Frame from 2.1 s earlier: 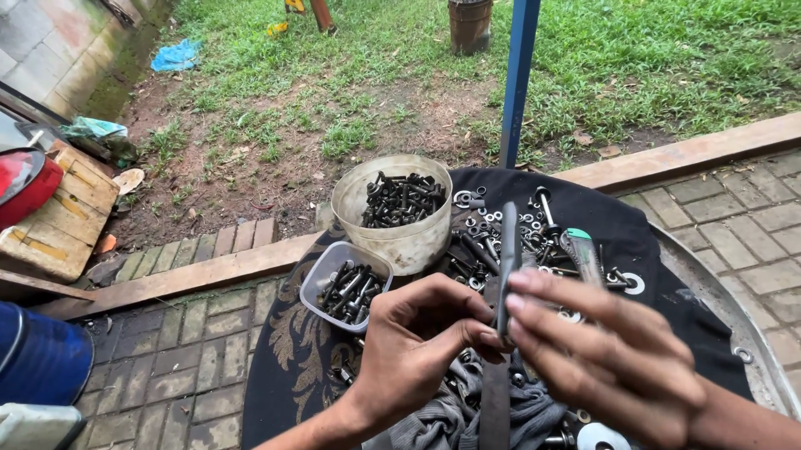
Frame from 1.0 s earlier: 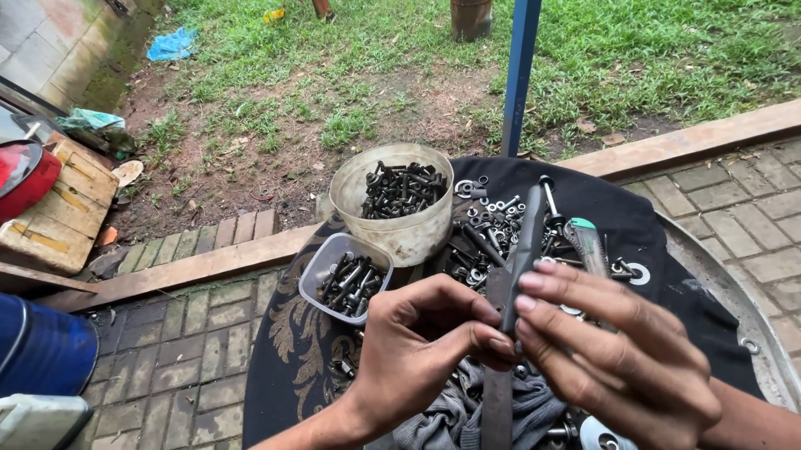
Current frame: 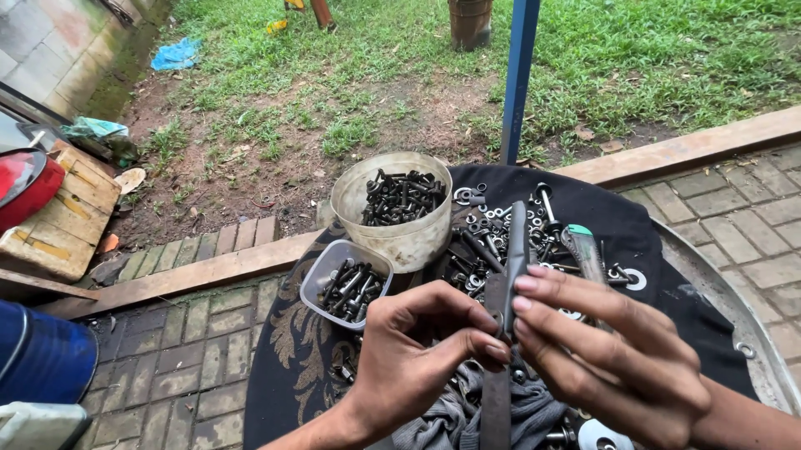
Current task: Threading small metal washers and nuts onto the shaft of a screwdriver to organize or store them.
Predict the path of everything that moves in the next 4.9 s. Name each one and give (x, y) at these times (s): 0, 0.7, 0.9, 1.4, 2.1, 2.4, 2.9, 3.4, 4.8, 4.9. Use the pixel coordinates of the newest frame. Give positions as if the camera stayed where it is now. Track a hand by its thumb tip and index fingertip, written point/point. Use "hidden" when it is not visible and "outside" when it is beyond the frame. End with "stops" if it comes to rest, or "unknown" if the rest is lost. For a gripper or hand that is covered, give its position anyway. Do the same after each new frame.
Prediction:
folded gray sandpaper strip: (516, 267) (508, 285) (512, 265) (513, 263) (517, 271) (507, 270) (490, 289) (487, 289) (513, 266) (519, 268)
small metal washer: (499, 328) (497, 326) (500, 322) (496, 321) (474, 303) (453, 285) (454, 277) (464, 288) (473, 254) (472, 256)
left hand: (488, 338)/(488, 329) (489, 338)/(494, 321) (492, 339)/(494, 324) (479, 336)/(489, 325) (464, 309)/(455, 292) (442, 291)/(456, 284) (450, 300)/(454, 275) (453, 301)/(461, 289) (467, 266)/(462, 246) (466, 268)/(461, 248)
right hand: (515, 349)/(514, 336) (513, 374)/(516, 369) (515, 336)/(513, 333) (514, 354)/(510, 342) (516, 295)/(523, 295) (507, 299)/(513, 297) (506, 300)/(504, 300) (501, 306)/(498, 300) (513, 277)/(520, 255) (513, 277)/(526, 258)

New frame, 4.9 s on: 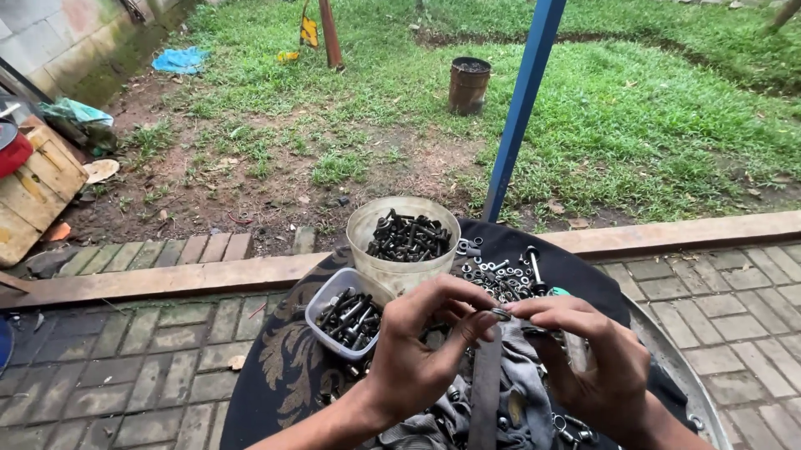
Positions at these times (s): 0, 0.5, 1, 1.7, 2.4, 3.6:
folded gray sandpaper strip: (533, 329) (524, 324) (516, 309) (522, 315) (521, 311) (514, 322)
small metal washer: (501, 312) (497, 329) (501, 331) (501, 334) (510, 340) (509, 330)
left hand: (493, 323)/(492, 304) (495, 345)/(489, 324) (494, 347)/(495, 328) (496, 348)/(493, 332) (501, 351)/(505, 336) (499, 346)/(500, 327)
right hand: (525, 336)/(543, 321) (527, 341)/(531, 324) (526, 333)/(528, 324) (523, 341)/(538, 337) (522, 343)/(526, 340) (528, 342)/(526, 336)

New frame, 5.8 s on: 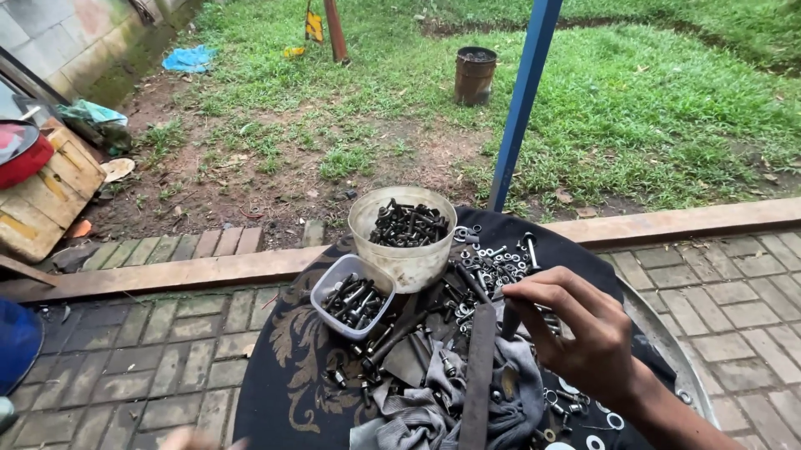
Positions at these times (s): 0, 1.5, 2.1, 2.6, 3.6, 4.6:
folded gray sandpaper strip: (511, 315) (519, 284) (527, 270) (534, 276) (539, 283) (546, 284)
small metal washer: hidden (506, 294) (506, 297) (506, 304) (511, 317) (517, 328)
left hand: (273, 418)/(257, 427) (498, 309)/(500, 291) (500, 314)/(500, 297) (503, 318)/(501, 305) (510, 328)/(498, 322) (517, 341)/(505, 330)
right hand: (515, 304)/(508, 291) (525, 314)/(528, 306) (521, 316)/(521, 311) (518, 325)/(517, 319) (525, 344)/(522, 339) (536, 361)/(531, 343)

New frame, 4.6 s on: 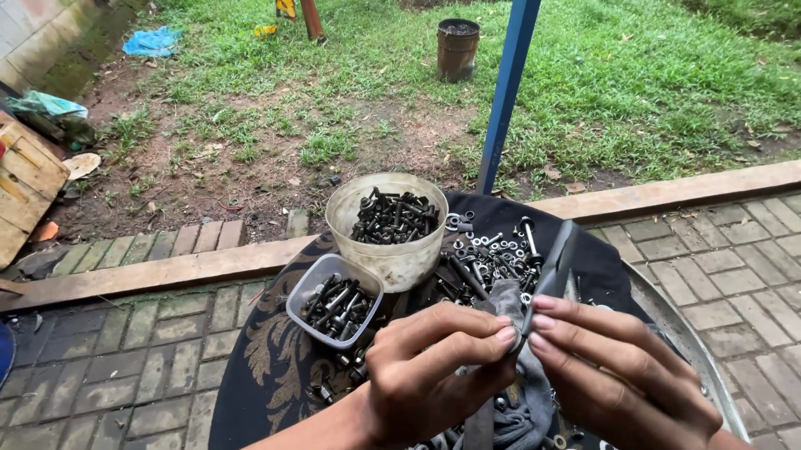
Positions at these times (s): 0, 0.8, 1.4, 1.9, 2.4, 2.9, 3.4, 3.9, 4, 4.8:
folded gray sandpaper strip: (547, 285) (546, 297) (547, 293) (548, 291) (540, 295) (542, 317) (544, 313) (548, 302) (543, 293) (545, 319)
small metal washer: (517, 340) (518, 340) (515, 348) (519, 343) (514, 339) (514, 345) (517, 349) (518, 349) (515, 352) (520, 363)
left hand: (516, 355)/(503, 344) (517, 355)/(506, 347) (514, 362)/(506, 351) (515, 358)/(508, 345) (514, 357)/(508, 344) (514, 360)/(508, 348) (517, 365)/(512, 353) (514, 365)/(508, 349) (514, 364)/(507, 351) (515, 371)/(511, 360)
right hand: (538, 372)/(532, 355) (532, 382)/(522, 372) (533, 375)/(528, 362) (536, 376)/(531, 364) (530, 382)/(527, 371) (529, 387)/(524, 381) (531, 392)/(523, 379) (533, 385)/(533, 374) (537, 388)/(531, 374) (536, 397)/(529, 389)

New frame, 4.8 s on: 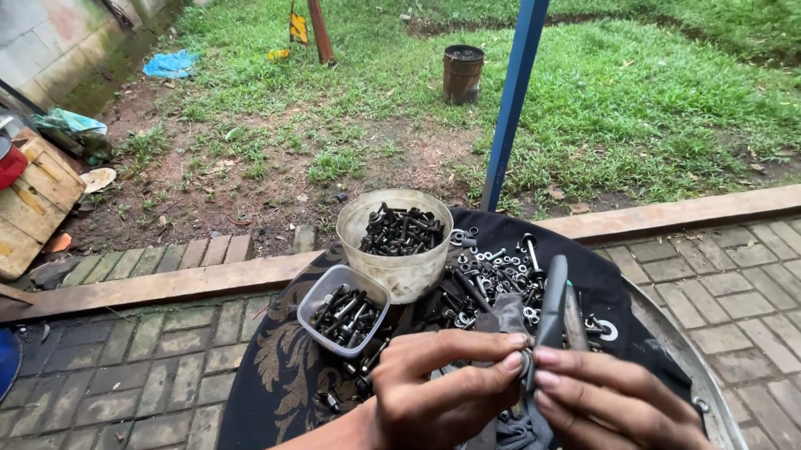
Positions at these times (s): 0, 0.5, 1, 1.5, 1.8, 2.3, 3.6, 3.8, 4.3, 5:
folded gray sandpaper strip: (549, 325) (552, 321) (548, 308) (550, 300) (545, 314) (544, 316) (547, 311) (547, 322) (551, 309) (548, 311)
right hand: (541, 402)/(534, 393) (541, 401)/(536, 388) (535, 389)/(532, 384) (535, 384)/(531, 380) (534, 390)/(533, 388) (529, 393)/(529, 390) (533, 391)/(530, 384) (533, 393)/(528, 388) (538, 388)/(537, 386) (536, 395)/(536, 393)

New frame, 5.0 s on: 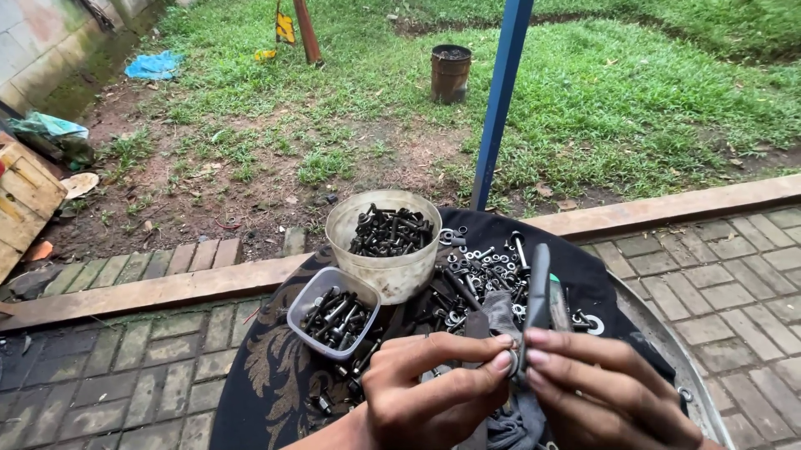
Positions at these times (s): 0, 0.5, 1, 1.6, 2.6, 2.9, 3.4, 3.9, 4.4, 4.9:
folded gray sandpaper strip: (537, 310) (537, 304) (541, 311) (538, 280) (534, 290) (534, 293) (538, 296) (539, 302) (535, 283) (537, 289)
small metal washer: (513, 361) (516, 362) (518, 361) (511, 340) (507, 335) (508, 337) (510, 343) (508, 345) (497, 339) (508, 339)
left hand: (509, 373)/(507, 364) (509, 373)/(509, 365) (512, 375)/(512, 368) (502, 355)/(502, 345) (502, 352)/(490, 350) (504, 353)/(490, 355) (508, 358)/(491, 359) (504, 363)/(488, 360) (495, 350)/(495, 329) (500, 347)/(505, 332)
right hand: (526, 393)/(526, 390) (529, 401)/(531, 392) (533, 398)/(533, 400) (532, 331)/(539, 331) (521, 353)/(522, 348) (517, 356)/(522, 356) (522, 370)/(518, 362) (521, 373)/(522, 371) (527, 332)/(530, 325) (538, 341)/(559, 333)

